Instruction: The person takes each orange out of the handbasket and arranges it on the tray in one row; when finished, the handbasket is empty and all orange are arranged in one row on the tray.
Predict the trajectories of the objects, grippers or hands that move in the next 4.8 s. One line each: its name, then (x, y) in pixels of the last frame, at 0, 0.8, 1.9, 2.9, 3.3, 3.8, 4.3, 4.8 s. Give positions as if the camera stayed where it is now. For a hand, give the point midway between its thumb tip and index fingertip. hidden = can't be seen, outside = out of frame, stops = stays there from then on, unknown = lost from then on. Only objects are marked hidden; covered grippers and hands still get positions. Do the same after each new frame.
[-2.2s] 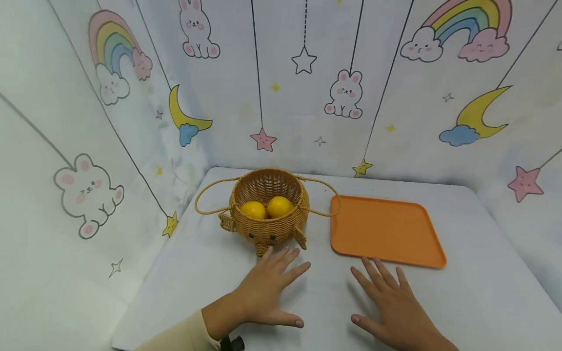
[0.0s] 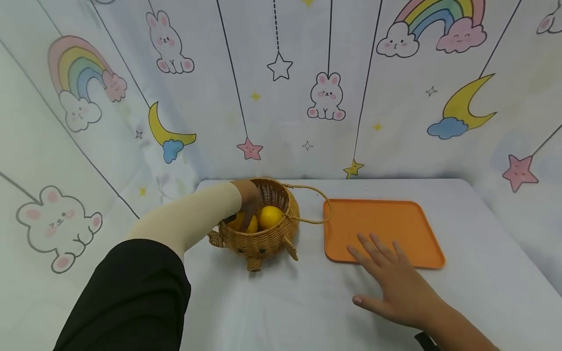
round yellow-orange fruit: (245, 222) (264, 219) (295, 263) (368, 227) (363, 228) (360, 227) (362, 227) (359, 221)
left hand: (245, 224) (267, 219) (297, 263) (370, 231) (367, 229) (364, 225) (365, 226) (360, 252)
right hand: (351, 273) (357, 274) (367, 282) unknown

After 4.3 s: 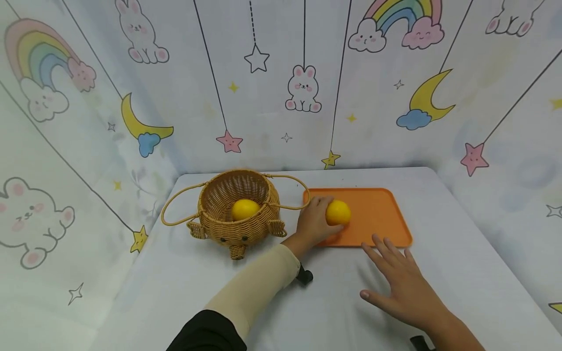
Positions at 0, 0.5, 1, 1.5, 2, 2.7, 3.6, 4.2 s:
left hand: (341, 212) (336, 236) (293, 272) (280, 276) (290, 289) (288, 269) (247, 207) (245, 207)
right hand: (362, 269) (364, 269) (359, 272) (350, 277) (342, 285) (342, 284) (349, 286) (350, 287)

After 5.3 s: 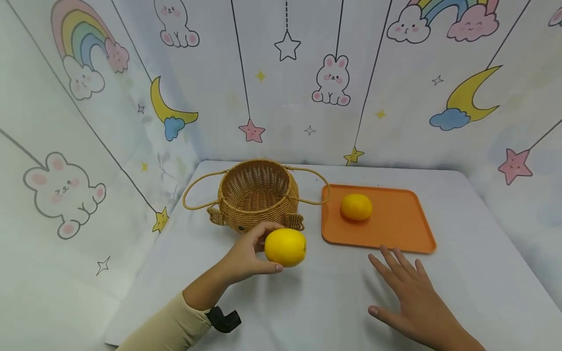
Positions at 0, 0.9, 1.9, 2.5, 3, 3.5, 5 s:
oval yellow-orange fruit: (285, 247) (315, 247) (406, 213) (406, 219) (408, 219) (405, 211) (405, 211)
left hand: (285, 248) (316, 247) (405, 213) (403, 220) (409, 218) (381, 260) (300, 282)
right hand: (370, 283) (380, 283) (392, 289) (394, 289) (395, 291) (387, 287) (367, 286)

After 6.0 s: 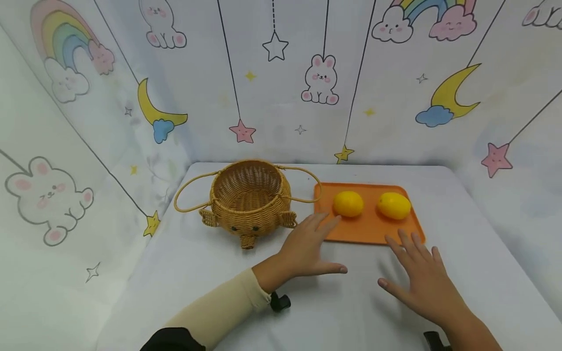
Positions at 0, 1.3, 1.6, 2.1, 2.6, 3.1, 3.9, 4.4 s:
round yellow-orange fruit: (348, 204) (363, 209) (359, 204) (266, 172) (240, 170) (247, 186) (247, 201) (246, 201)
left hand: (346, 244) (368, 210) (364, 207) (272, 172) (245, 169) (248, 188) (243, 199) (246, 197)
right hand: (383, 259) (403, 257) (401, 257) (388, 255) (388, 253) (386, 256) (387, 261) (385, 262)

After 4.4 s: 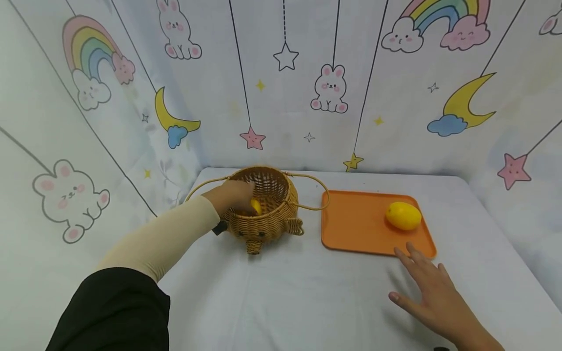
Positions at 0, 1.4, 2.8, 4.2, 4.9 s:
oval yellow-orange fruit: (403, 215) (403, 215) (403, 215) (404, 211) (309, 184)
left hand: (254, 202) (307, 284) (358, 260) (405, 212) (310, 183)
right hand: (392, 272) (387, 275) (391, 279) (409, 280) (384, 274)

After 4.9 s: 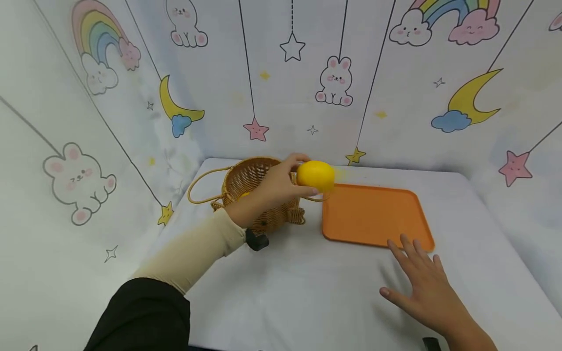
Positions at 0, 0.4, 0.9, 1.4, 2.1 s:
oval yellow-orange fruit: (315, 176) (268, 171) (279, 185) (283, 190) (282, 192)
left hand: (316, 176) (269, 171) (278, 187) (281, 191) (283, 189)
right hand: (387, 266) (380, 265) (391, 270) (395, 275) (395, 278)

